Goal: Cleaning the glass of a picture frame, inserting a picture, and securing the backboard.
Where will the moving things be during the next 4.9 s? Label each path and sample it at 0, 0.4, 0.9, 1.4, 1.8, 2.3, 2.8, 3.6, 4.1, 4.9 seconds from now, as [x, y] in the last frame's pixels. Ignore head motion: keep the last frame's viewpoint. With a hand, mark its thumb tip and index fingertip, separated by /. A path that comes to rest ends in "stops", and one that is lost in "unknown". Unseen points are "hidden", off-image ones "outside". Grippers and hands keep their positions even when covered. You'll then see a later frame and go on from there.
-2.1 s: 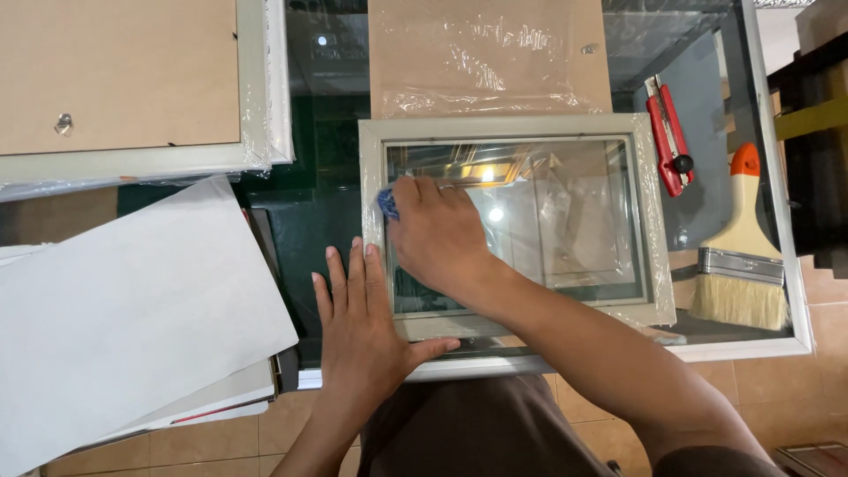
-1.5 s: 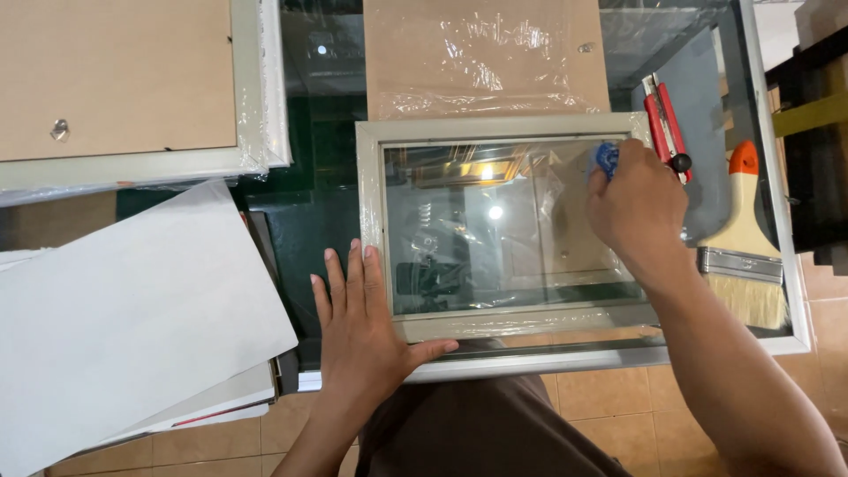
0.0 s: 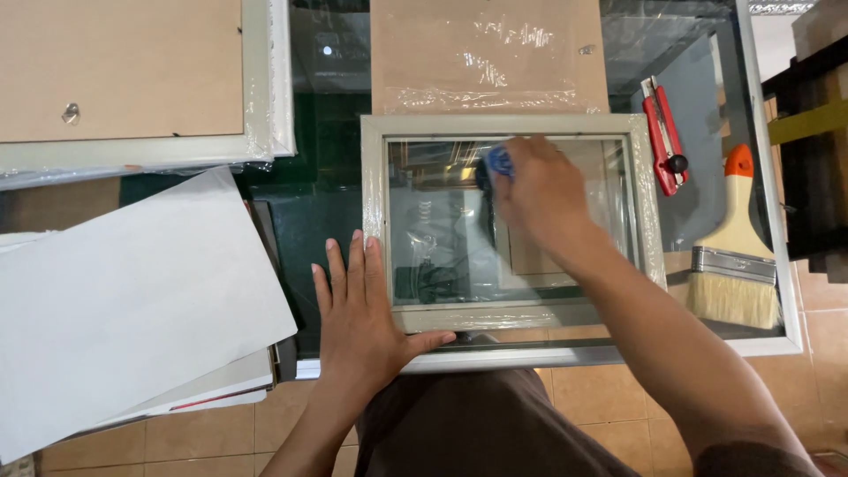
crumpled blue cloth: [498, 163] [398, 167] [430, 193] [441, 274] [460, 243] [509, 173] [571, 158] [612, 159] [580, 267] [620, 215]
right hand: [503, 174]/[505, 147] [419, 178]/[394, 156] [446, 198]/[422, 178] [466, 274]/[429, 263] [479, 252]/[447, 232] [518, 184]/[503, 160] [581, 179]/[567, 147] [611, 175]/[622, 149] [580, 278]/[572, 251] [619, 226]/[637, 203]

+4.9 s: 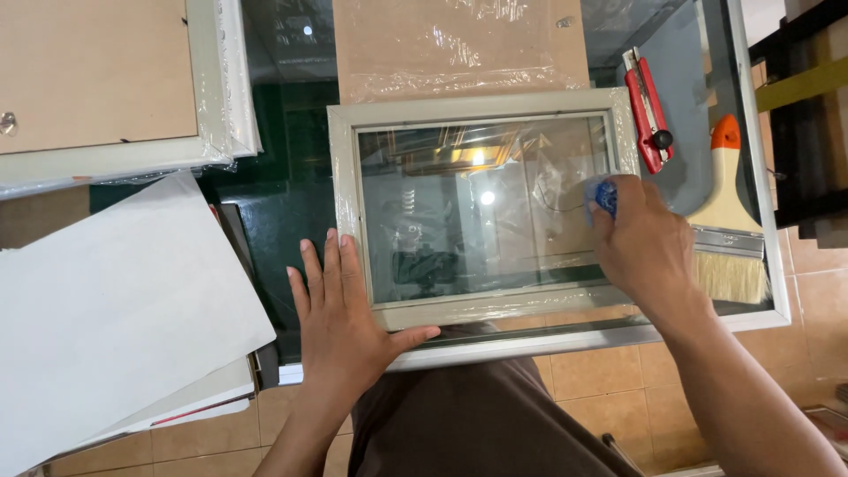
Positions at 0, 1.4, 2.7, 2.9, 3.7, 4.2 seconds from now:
crumpled blue cloth: [602, 197] [448, 193] [423, 191] [437, 246] [363, 154] [579, 145]
right hand: [601, 209]/[619, 184] [445, 195]/[457, 179] [418, 213]/[426, 178] [442, 264]/[436, 225] [374, 165]/[364, 138] [571, 157]/[589, 131]

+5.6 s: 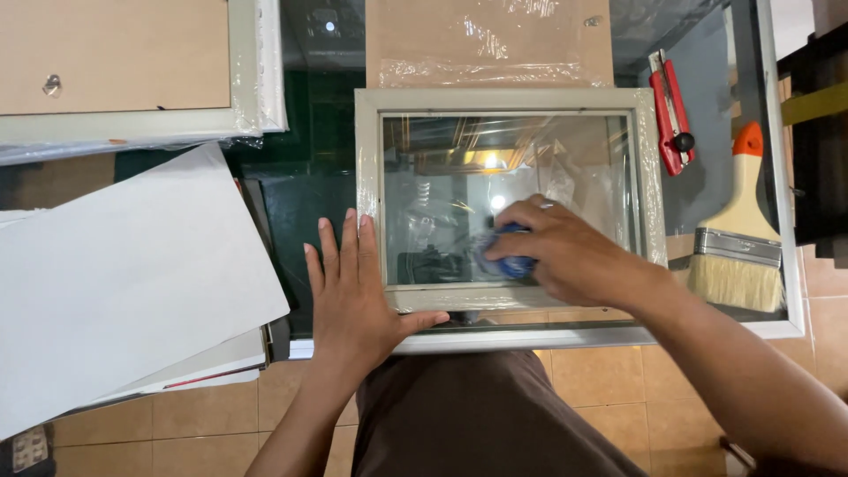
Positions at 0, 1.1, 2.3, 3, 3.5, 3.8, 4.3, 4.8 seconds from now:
crumpled blue cloth: [510, 254] [556, 241] [450, 165] [602, 145] [426, 154] [613, 135] [628, 253] [438, 260]
right hand: [541, 265]/[493, 261] [590, 261]/[547, 249] [443, 174]/[474, 154] [594, 158]/[623, 147] [440, 182]/[446, 144] [610, 156]/[636, 134] [658, 275]/[631, 240] [465, 270]/[437, 255]

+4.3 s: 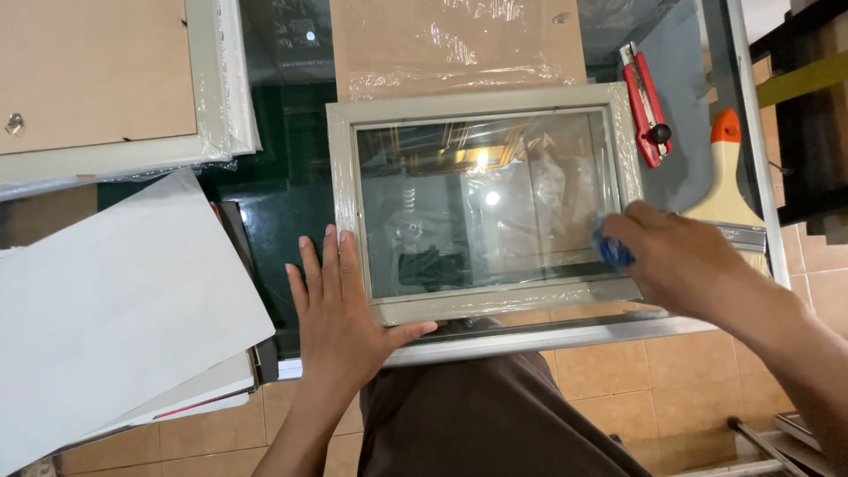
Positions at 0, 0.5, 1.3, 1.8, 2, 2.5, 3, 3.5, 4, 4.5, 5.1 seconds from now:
crumpled blue cloth: [611, 244] [422, 268] [503, 224] [532, 204] [590, 187] [443, 186] [436, 177] [437, 150] [595, 154] [508, 153] [586, 187]
right hand: [642, 263]/[613, 231] [450, 275]/[420, 263] [531, 239]/[495, 216] [561, 223]/[524, 194] [604, 198]/[586, 177] [460, 204]/[436, 189] [456, 192]/[432, 169] [455, 168]/[435, 140] [600, 176]/[593, 144] [519, 180]/[512, 130] [590, 212]/[593, 171]

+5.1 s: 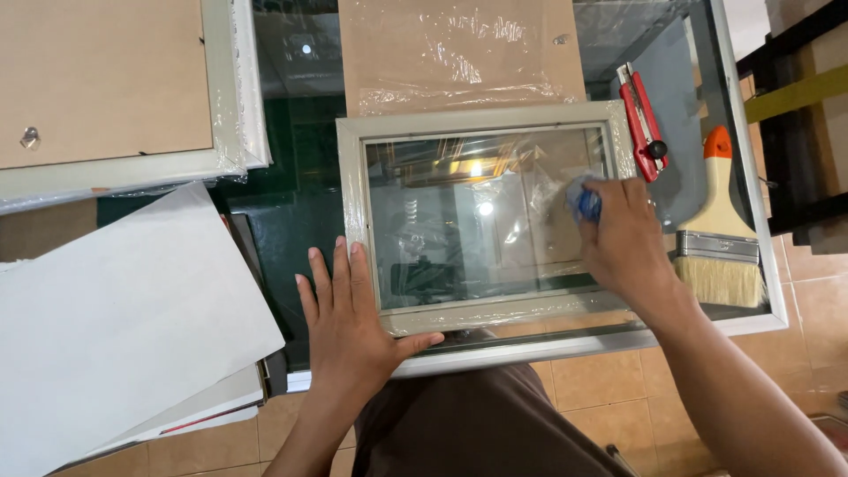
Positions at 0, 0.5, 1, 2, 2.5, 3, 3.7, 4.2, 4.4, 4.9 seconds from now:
crumpled blue cloth: [586, 200] [389, 170] [524, 250] [528, 243] [549, 204] [532, 249] [375, 181] [386, 198] [370, 163] [588, 134]
right hand: [589, 224]/[592, 185] [409, 190]/[395, 158] [533, 271]/[516, 231] [541, 264]/[517, 230] [557, 223]/[543, 191] [542, 274]/[520, 231] [402, 199]/[366, 165] [403, 218]/[380, 180] [387, 182]/[373, 147] [601, 150]/[604, 140]

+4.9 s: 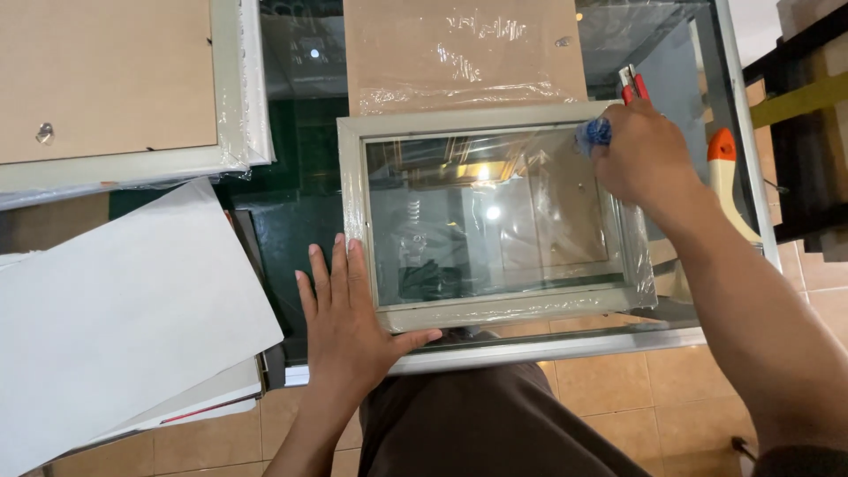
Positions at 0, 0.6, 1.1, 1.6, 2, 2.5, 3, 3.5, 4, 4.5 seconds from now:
crumpled blue cloth: [595, 134] [628, 265] [390, 292] [572, 233] [411, 256] [485, 229] [582, 159] [367, 164] [563, 145] [571, 192]
right hand: [608, 150]/[611, 140] [665, 268]/[625, 265] [407, 293]/[389, 279] [593, 252]/[567, 224] [435, 265]/[407, 251] [494, 245]/[476, 220] [583, 178]/[592, 154] [389, 182]/[378, 151] [567, 166]/[568, 138] [574, 211]/[570, 177]

